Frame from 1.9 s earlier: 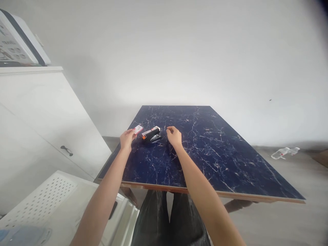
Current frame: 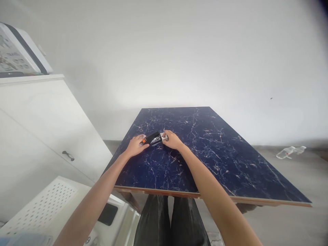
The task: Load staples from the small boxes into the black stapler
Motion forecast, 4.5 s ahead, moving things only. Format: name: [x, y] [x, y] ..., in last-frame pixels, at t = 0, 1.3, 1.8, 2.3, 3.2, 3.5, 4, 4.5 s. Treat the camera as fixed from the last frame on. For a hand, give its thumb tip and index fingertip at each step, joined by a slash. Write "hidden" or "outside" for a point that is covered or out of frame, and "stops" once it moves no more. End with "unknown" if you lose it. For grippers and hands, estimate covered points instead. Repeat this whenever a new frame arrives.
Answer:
black stapler: [152, 139] [176, 149] [174, 149] [174, 149] [177, 149] stops
red and white staple box: hidden [168, 142] [168, 142] [168, 142] [179, 138] [179, 137] [178, 138] [176, 138]
small white box with black picture: [164, 136] [182, 157] stops
left hand: [148, 145]/[147, 139] [166, 148]/[166, 148] [163, 144]/[165, 143] [164, 144]/[166, 142] [173, 140]/[178, 137] [172, 138]/[175, 131] [174, 140]/[173, 133] [172, 139]/[171, 138]
right hand: [164, 141]/[163, 137] [186, 152]/[182, 150] [196, 147]/[193, 144] [188, 139]/[187, 139] [187, 139]/[185, 133] [186, 141]/[189, 136] [184, 142]/[187, 138] [184, 140]/[185, 138]

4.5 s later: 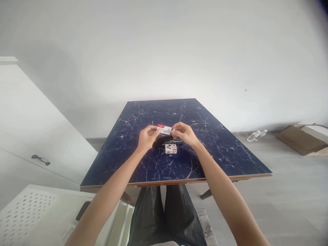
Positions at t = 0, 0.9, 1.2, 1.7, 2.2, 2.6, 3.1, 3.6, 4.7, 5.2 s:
red and white staple box: [165, 129] [165, 129] [158, 125] [156, 124] [166, 132] [166, 132] [167, 133] [168, 133] [151, 133] hidden
left hand: [160, 131]/[159, 130] [161, 132]/[160, 130] [153, 126]/[152, 125] [152, 126]/[153, 125] [163, 133]/[160, 130] [163, 134]/[160, 130] [162, 134]/[161, 131] [163, 135]/[162, 131] [151, 132]/[150, 129] [161, 141]/[161, 134]
right hand: [172, 131]/[173, 129] [174, 129]/[171, 130] [180, 125]/[180, 124] [184, 129]/[183, 122] [175, 129]/[173, 131] [175, 128]/[172, 130] [174, 132]/[173, 132] [177, 135]/[172, 134] [180, 130]/[181, 127] [175, 133]/[175, 130]

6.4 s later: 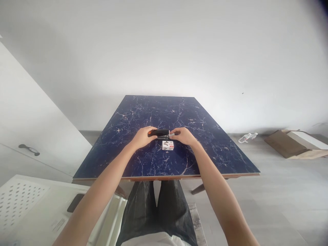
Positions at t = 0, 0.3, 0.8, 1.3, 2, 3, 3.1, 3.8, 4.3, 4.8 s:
red and white staple box: [144, 141] [144, 141] [144, 141] [144, 141] [144, 141] [144, 141] [144, 141] [144, 141] [148, 141] [151, 141]
small white box with black picture: [168, 145] [168, 145] [168, 145] [168, 145] [168, 145] [167, 145] [168, 145] [177, 145] stops
left hand: [157, 136]/[159, 131] [157, 136]/[159, 131] [157, 136]/[159, 131] [157, 136]/[159, 131] [155, 138]/[156, 129] [158, 140]/[159, 126] [155, 141]/[160, 131] [146, 135]/[148, 130] [150, 144]/[151, 135] [149, 143]/[151, 135]
right hand: [171, 137]/[170, 135] [171, 137]/[170, 135] [170, 137]/[169, 135] [170, 138]/[169, 135] [179, 134]/[177, 133] [167, 142]/[167, 137] [165, 142]/[165, 138] [166, 131]/[163, 128] [166, 130]/[164, 130] [164, 131]/[164, 134]

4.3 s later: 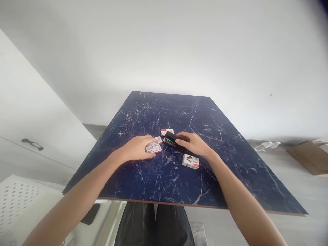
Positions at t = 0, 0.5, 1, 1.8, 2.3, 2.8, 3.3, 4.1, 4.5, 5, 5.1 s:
red and white staple box: [157, 140] [158, 138] [158, 141] [156, 144] [158, 154] [153, 151] hidden hidden hidden hidden hidden
red and white staple box: [153, 148] [159, 148] [158, 148] [159, 151] [165, 156] [163, 152] [165, 159] hidden hidden hidden hidden
red and white staple box: [167, 132] [167, 132] [167, 132] [166, 130] [173, 130] [187, 127] [164, 151] [165, 148] [166, 150] [166, 145] [166, 146]
small white box with black picture: [191, 161] [191, 161] [191, 161] [191, 161] [191, 161] [191, 161] [191, 161] [191, 161] [191, 168] [186, 175] [186, 176]
left hand: [156, 155]/[158, 143] [155, 155]/[159, 143] [154, 153]/[162, 134] [153, 152]/[158, 145] [161, 166]/[170, 152] [155, 159]/[161, 144] [165, 163]/[168, 149] [169, 161]/[167, 149] [167, 162]/[165, 135] [167, 159]/[169, 135] [168, 160]/[169, 134]
right hand: [177, 140]/[175, 138] [174, 141]/[174, 143] [176, 143]/[177, 142] [176, 135]/[171, 133] [178, 140]/[172, 136] [186, 133]/[190, 127] [186, 155]/[184, 150] [175, 149]/[178, 148] [193, 173]/[192, 161] [191, 187]/[184, 167] [190, 187]/[183, 166]

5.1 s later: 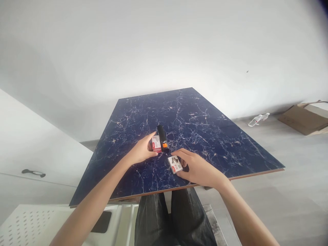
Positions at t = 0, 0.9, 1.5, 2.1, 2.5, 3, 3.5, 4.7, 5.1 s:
black stapler: [162, 138] [162, 138] [162, 138] [162, 138] [162, 138] [186, 128] [222, 115] [223, 118] [223, 118]
red and white staple box: [156, 143] [156, 146] [156, 143] [156, 144] [157, 144] [180, 133] [216, 122] stops
small white box with black picture: [175, 164] [151, 135] [151, 134] [154, 135] [154, 135] [176, 125] [211, 114] [209, 116] [209, 116]
left hand: [159, 155]/[156, 131] [145, 137]/[144, 129] [158, 153]/[154, 131] [159, 158]/[156, 129] [158, 156]/[158, 134] [182, 143]/[182, 128] [221, 131]/[217, 115] [165, 135]/[164, 129] [164, 135]/[163, 130]
right hand: [180, 172]/[171, 156] [149, 134]/[150, 123] [163, 147]/[161, 134] [164, 146]/[162, 134] [163, 149]/[162, 133] [184, 139]/[185, 124] [220, 124]/[223, 113] [168, 134]/[163, 131] [168, 134]/[164, 131]

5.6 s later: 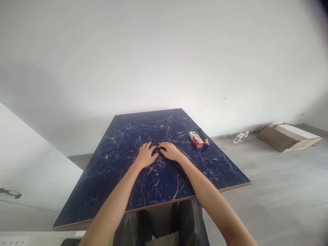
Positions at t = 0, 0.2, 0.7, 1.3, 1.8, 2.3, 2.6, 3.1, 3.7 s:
black stapler: [203, 138] [203, 138] [203, 138] [202, 135] [193, 136] [144, 140] [118, 144] [120, 146] [130, 147]
red and white staple box: [198, 141] [198, 141] [198, 141] [196, 142] [189, 143] [137, 150] [113, 150] [112, 147] [114, 146]
small white box with black picture: [193, 135] [193, 135] [193, 135] [192, 136] [184, 137] [137, 141] [114, 143] [115, 142] [119, 141]
left hand: [158, 153]/[156, 146] [157, 152]/[156, 146] [154, 150]/[156, 147] [138, 145]/[140, 143] [147, 148]/[149, 145] [123, 144]/[126, 142] [111, 144]/[115, 145] [117, 156]/[116, 145] [117, 150]/[116, 141]
right hand: [161, 149]/[157, 147] [161, 150]/[157, 148] [171, 137]/[168, 136] [203, 137]/[204, 137] [194, 137]/[196, 135] [139, 143]/[144, 141] [115, 144]/[121, 146] [126, 146]/[124, 142] [136, 148]/[136, 147]

